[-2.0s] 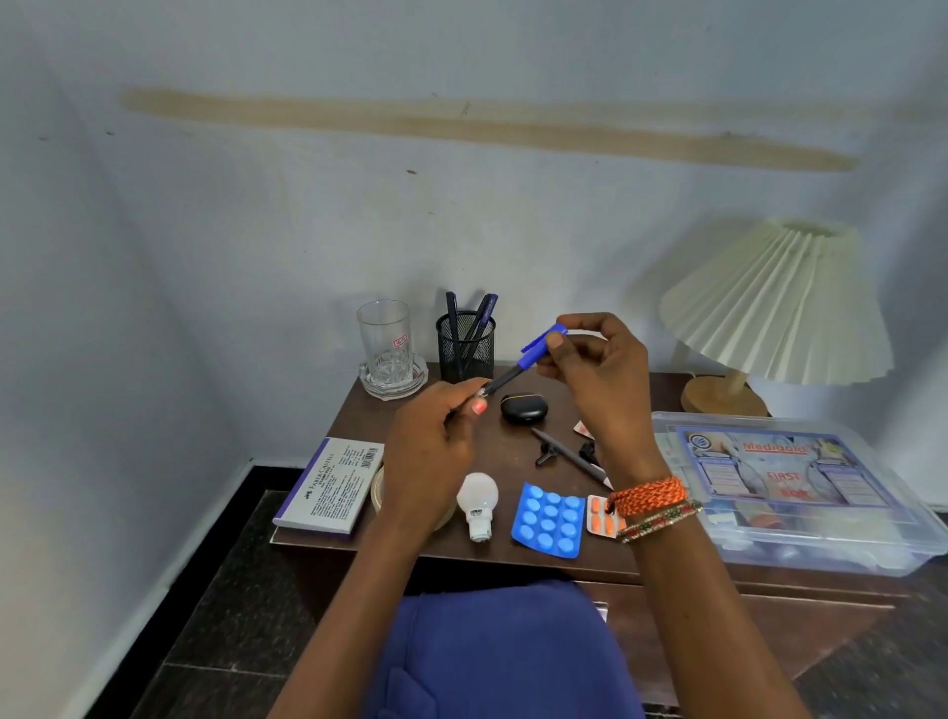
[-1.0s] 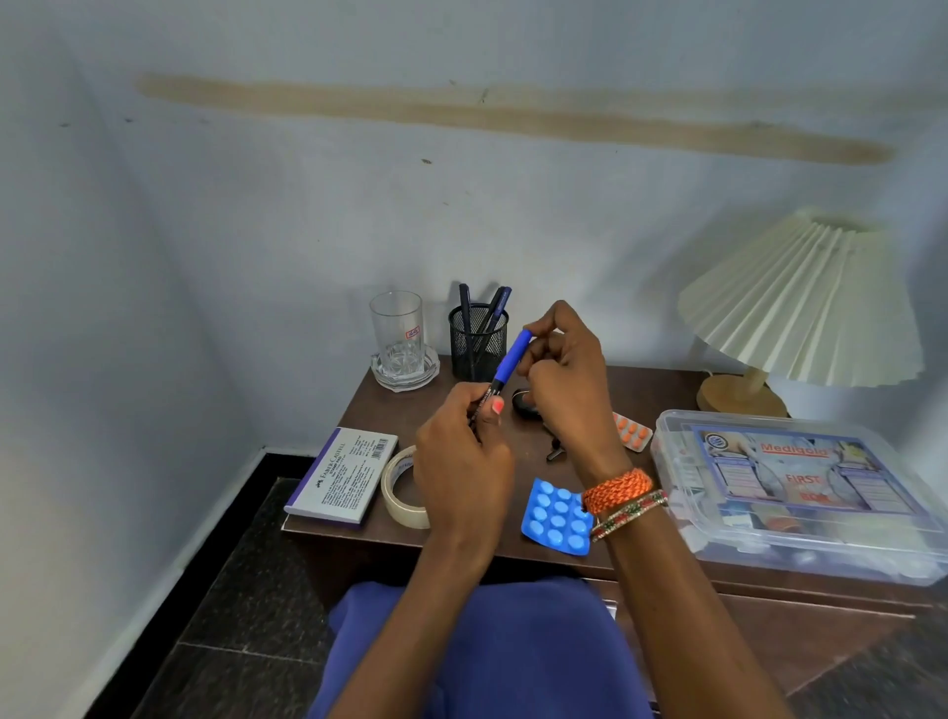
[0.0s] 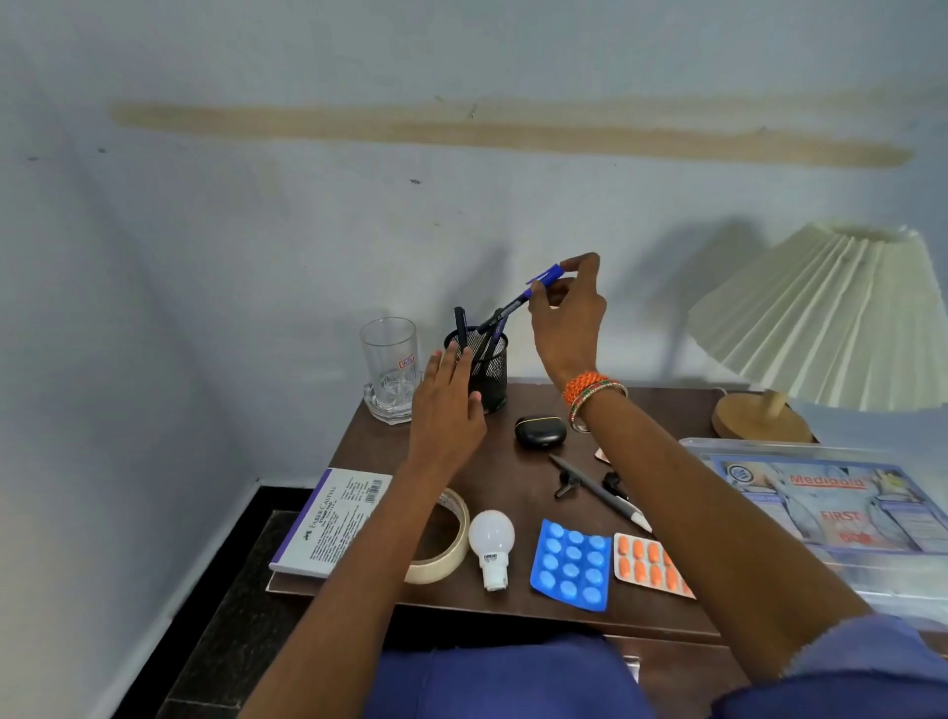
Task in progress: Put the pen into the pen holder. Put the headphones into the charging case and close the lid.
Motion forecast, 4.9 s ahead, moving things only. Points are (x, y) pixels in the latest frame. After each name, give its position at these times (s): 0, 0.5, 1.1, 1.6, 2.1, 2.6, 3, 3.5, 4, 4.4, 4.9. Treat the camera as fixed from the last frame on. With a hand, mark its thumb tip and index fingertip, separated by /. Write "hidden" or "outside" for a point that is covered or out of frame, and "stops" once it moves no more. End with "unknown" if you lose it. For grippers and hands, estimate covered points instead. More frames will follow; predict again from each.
blue-capped pen: (518, 301) (493, 348) (488, 356) stops
gray pen: (600, 492) (600, 492) (600, 492) (600, 492) (597, 436) (485, 333) (474, 358) stops
black earbud charging case: (541, 431) (541, 431) (541, 431) (541, 431) (541, 431) (541, 431) (541, 431) (541, 431) (541, 431) (537, 432) (534, 409)
left hand: (475, 389)/(464, 343) (472, 397)/(467, 351) (469, 404)/(467, 352) (491, 424)/(505, 388) (472, 428)/(493, 395) (457, 400)/(459, 348) (461, 404)/(461, 345) (496, 409)/(512, 371) (506, 432)/(511, 416) (514, 423)/(508, 414) (528, 419)/(514, 385)
right hand: (541, 283)/(561, 269) (520, 314)/(522, 316) (537, 334)/(535, 314) (588, 422)/(583, 422) (571, 419)/(587, 410) (498, 298)/(496, 271) (479, 309)/(474, 289) (575, 310)/(570, 269) (573, 409)/(559, 397) (543, 422)/(547, 420) (542, 420)/(547, 393)

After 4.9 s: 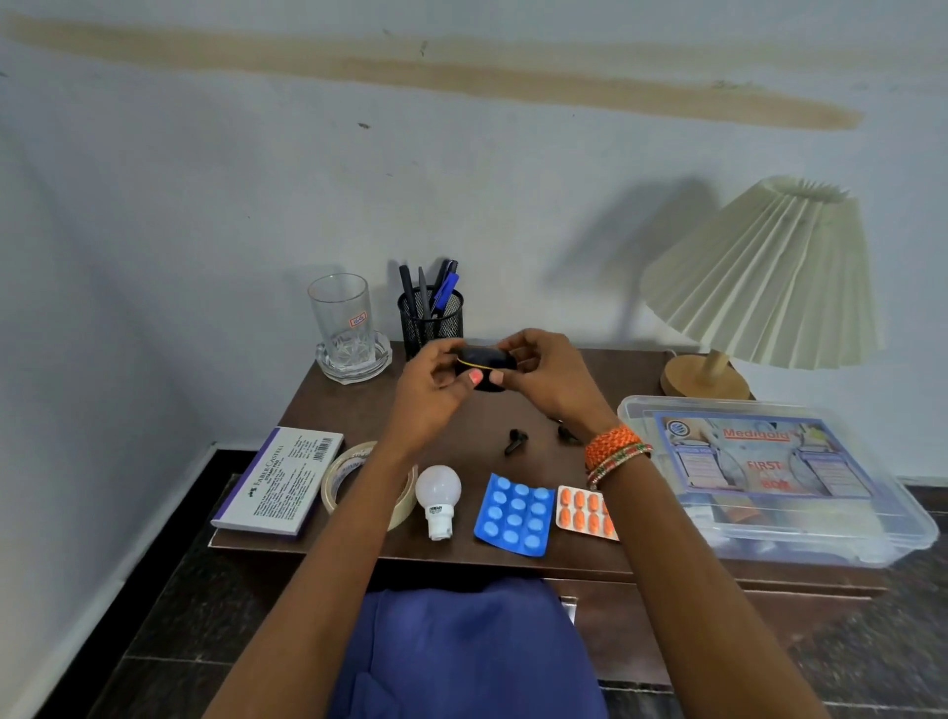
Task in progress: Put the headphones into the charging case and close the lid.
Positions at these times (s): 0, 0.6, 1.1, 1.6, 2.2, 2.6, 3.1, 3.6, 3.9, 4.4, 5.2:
black earbud charging case: (484, 366) (475, 398) (464, 413) (466, 412) (463, 415) (460, 420) (449, 414) (442, 417) (436, 416) (434, 403) (423, 404)
black earbud: (567, 434) (567, 434) (567, 434) (551, 413) (523, 377) (479, 416) (466, 412) (460, 414) (453, 414) (453, 400) hidden
black earbud: (515, 440) (515, 440) (515, 440) (515, 440) (515, 440) (515, 440) (515, 440) (515, 440) (512, 442) (470, 342) (419, 387)
left hand: (478, 376)/(465, 342) (459, 417)/(437, 359) (453, 431)/(431, 382) (455, 433)/(443, 388) (455, 437)/(422, 378) (454, 443)/(429, 392) (443, 436)/(419, 388) (434, 439)/(409, 395) (430, 437)/(404, 391) (430, 428)/(384, 378) (430, 426)/(387, 365)
right hand: (491, 376)/(498, 351) (491, 352)/(484, 382) (581, 411)/(567, 389) (564, 426)/(557, 415) (526, 353)/(528, 350) (480, 396)/(482, 387) (485, 400)/(465, 389) (540, 425)/(527, 416) (510, 432)/(514, 425) (471, 335)/(464, 322) (423, 384)/(412, 369)

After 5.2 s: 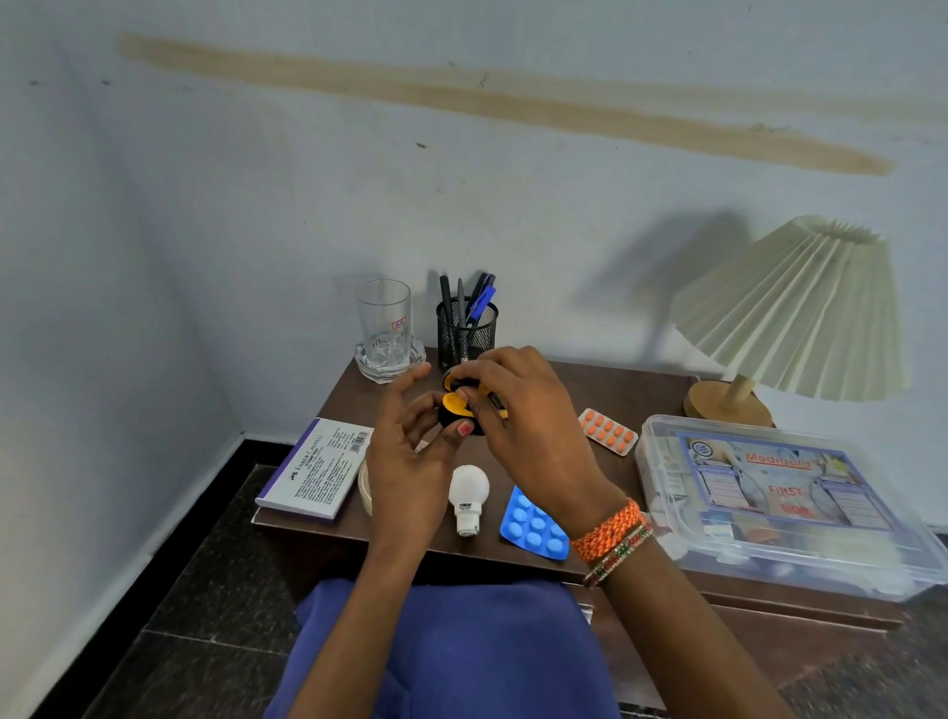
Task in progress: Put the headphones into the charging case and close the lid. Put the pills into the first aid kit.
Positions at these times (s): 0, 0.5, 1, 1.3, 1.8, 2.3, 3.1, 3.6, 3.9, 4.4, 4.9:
black earbud charging case: (465, 403) (468, 406) (476, 405) (493, 409) (495, 431) (531, 364) (526, 370) stops
black earbud: (464, 387) (469, 393) (468, 401) (475, 407) hidden hidden hidden hidden hidden hidden hidden
blue pill blister pack: (535, 525) (535, 525) (535, 525) (535, 525) (535, 525) (535, 525) (535, 525) (535, 525) (535, 525) (537, 497) (529, 463)
orange pill blister pack: (608, 524) (608, 524) (608, 524) (608, 524) (608, 524) (608, 524) (608, 524) (608, 524) (608, 524) (608, 524) (587, 472)
left hand: (470, 425)/(435, 365) (475, 427)/(437, 366) (474, 427)/(437, 368) (486, 433)/(441, 373) (486, 432)/(474, 409) (506, 378)/(492, 352) (497, 396)/(502, 365) (686, 525)/(708, 474) (725, 560)/(728, 507) (584, 519)/(586, 488) (538, 483)/(547, 460)
right hand: (467, 385)/(457, 371) (472, 393)/(460, 377) (516, 384)/(486, 368) (522, 373)/(503, 381) (506, 452)/(501, 405) (529, 381)/(541, 356) (528, 375)/(541, 340) (750, 463)/(723, 429) (803, 514)/(791, 492) (675, 551)/(665, 502) (567, 493)/(564, 468)

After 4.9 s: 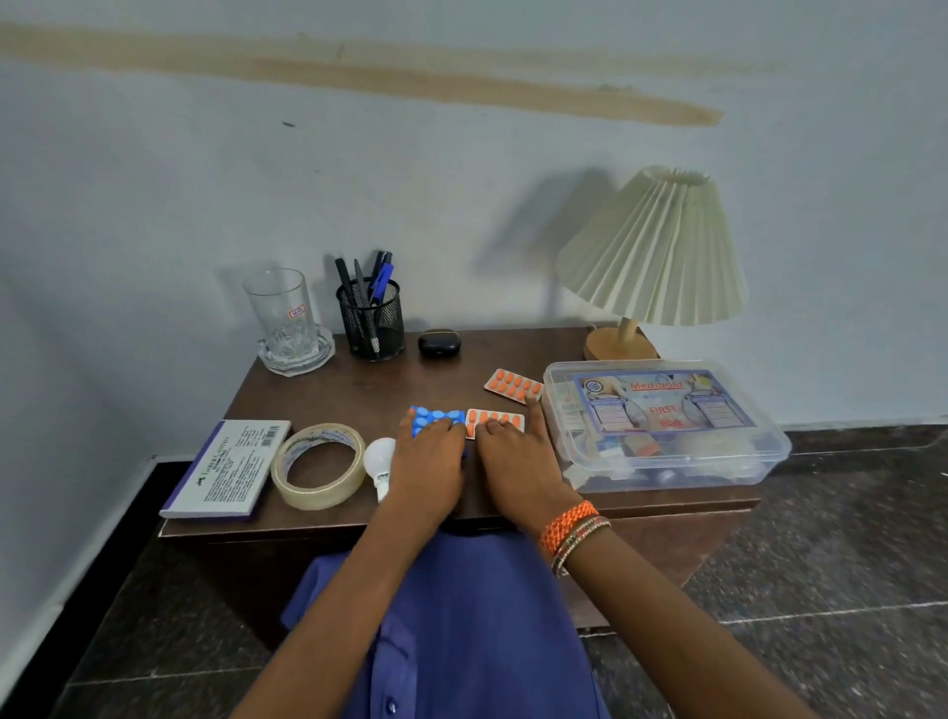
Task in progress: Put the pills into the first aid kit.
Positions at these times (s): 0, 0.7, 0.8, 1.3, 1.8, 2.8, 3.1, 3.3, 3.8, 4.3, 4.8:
blue pill blister pack: (436, 424) (405, 389) (404, 388) (348, 393) stops
orange pill blister pack: (495, 424) (453, 396) (449, 399) (405, 398) stops
clear plastic first aid box: (661, 421) (661, 421) (661, 421) (648, 423) (545, 428) (524, 433) stops
white light bulb: (379, 464) (401, 443) (402, 443) (384, 435) stops
left hand: (454, 443)/(462, 422) (413, 409)/(428, 379) (412, 404)/(427, 376) (616, 438)/(611, 393) (492, 442)/(488, 429) (460, 476)/(453, 443) (462, 471)/(461, 435) (416, 467)/(442, 434) (389, 472)/(419, 439) (408, 435)/(422, 415) (403, 434)/(419, 411)
right hand: (481, 447)/(478, 425) (466, 415)/(493, 367) (463, 414)/(486, 364) (684, 416)/(712, 402) (595, 433)/(600, 412) (586, 474)/(564, 414) (584, 491)/(562, 428) (586, 491)/(561, 425) (571, 487)/(562, 423) (475, 506)/(466, 452) (481, 472)/(500, 465)

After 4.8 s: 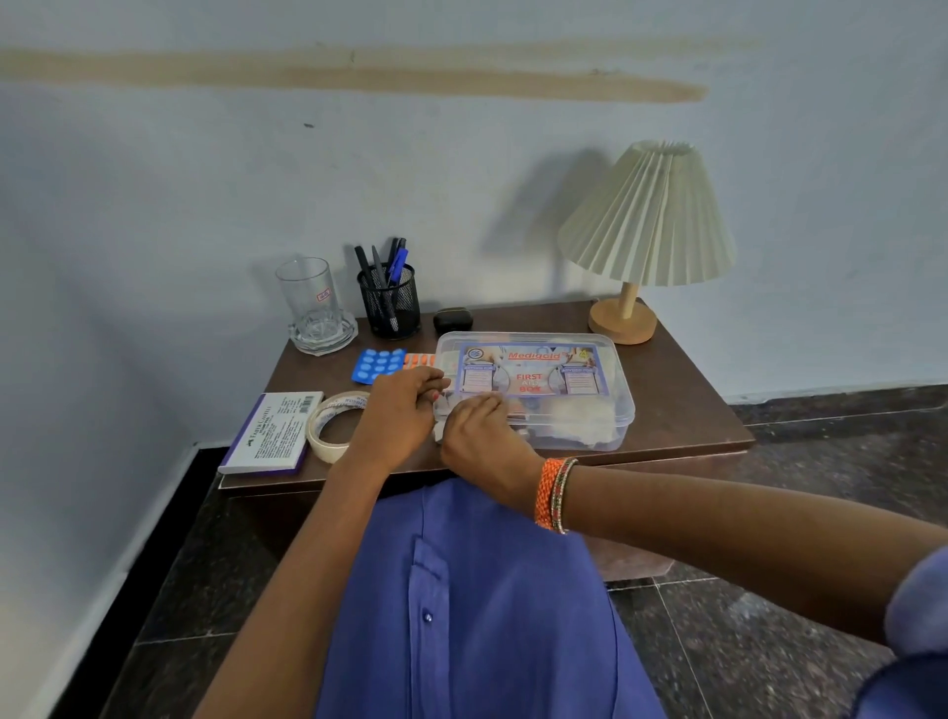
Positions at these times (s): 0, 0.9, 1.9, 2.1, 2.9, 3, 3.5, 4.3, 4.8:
orange pill blister pack: (419, 362) (419, 362) (419, 362) (419, 362) (419, 362) (419, 362) (424, 364) (424, 347) (469, 334)
left hand: (424, 393)/(438, 374) (461, 432)/(473, 389) (474, 243)/(473, 228) (469, 251)/(471, 208) (444, 288)/(428, 217) (433, 295)/(423, 235) (416, 356)/(421, 327) (420, 348)/(415, 350) (465, 342)/(470, 327)
right hand: (496, 422)/(513, 418) (595, 438)/(567, 374) (607, 252)/(585, 233) (601, 251)/(585, 230) (553, 283)/(538, 208) (537, 286)/(518, 213) (519, 281)/(496, 207) (504, 292)/(494, 210) (548, 324)/(509, 248)

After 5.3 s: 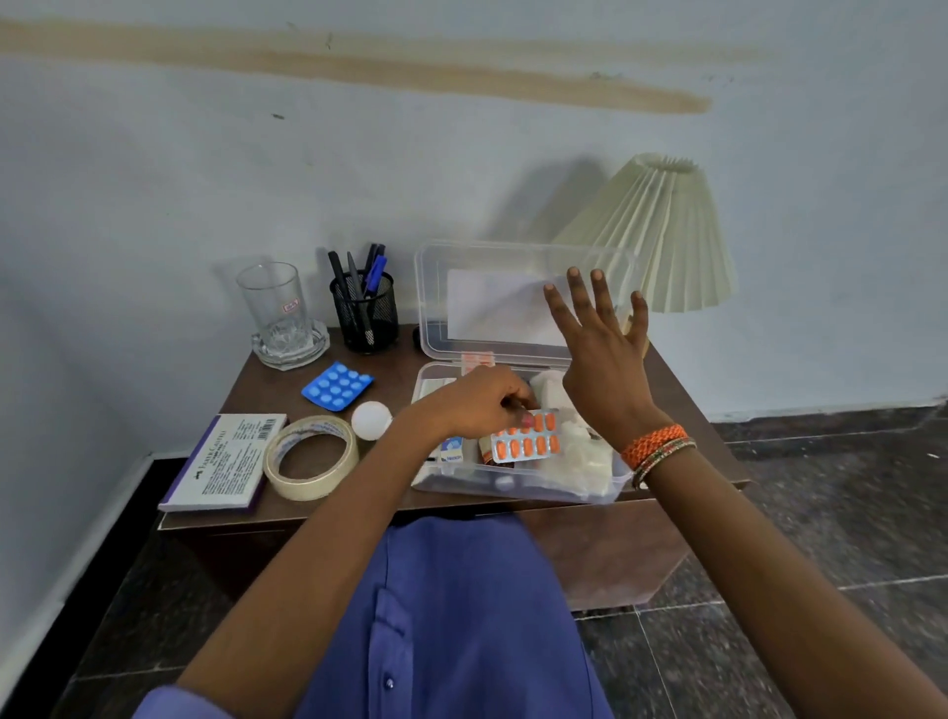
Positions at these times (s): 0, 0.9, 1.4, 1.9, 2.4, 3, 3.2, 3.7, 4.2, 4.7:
orange pill blister pack: (524, 437) (557, 466) (562, 482) (576, 491) (571, 497) stops
orange pill blister pack: (477, 362) (477, 362) (477, 362) (477, 362) (478, 362) (476, 357) (477, 359) (456, 363) (516, 380) (582, 467)
clear plastic first aid box: (518, 422) (516, 421) (522, 430) (542, 431) (550, 429) stops
left hand: (529, 415)/(540, 407) (422, 331)/(417, 313) (449, 349)/(448, 312) (469, 337)/(470, 304) (476, 353)/(468, 342) (476, 351)/(468, 352) (483, 365)/(471, 355) (460, 351)/(454, 344) (497, 364)/(500, 359) (514, 439)/(525, 431)
right hand: (597, 353)/(555, 276) (600, 330)/(639, 286) (605, 384)/(610, 367) (617, 393)/(647, 361) (533, 355)/(525, 334) (499, 352)/(493, 345) (499, 351)/(494, 344) (508, 348)/(498, 342) (531, 364)/(518, 350) (595, 449)/(601, 445)

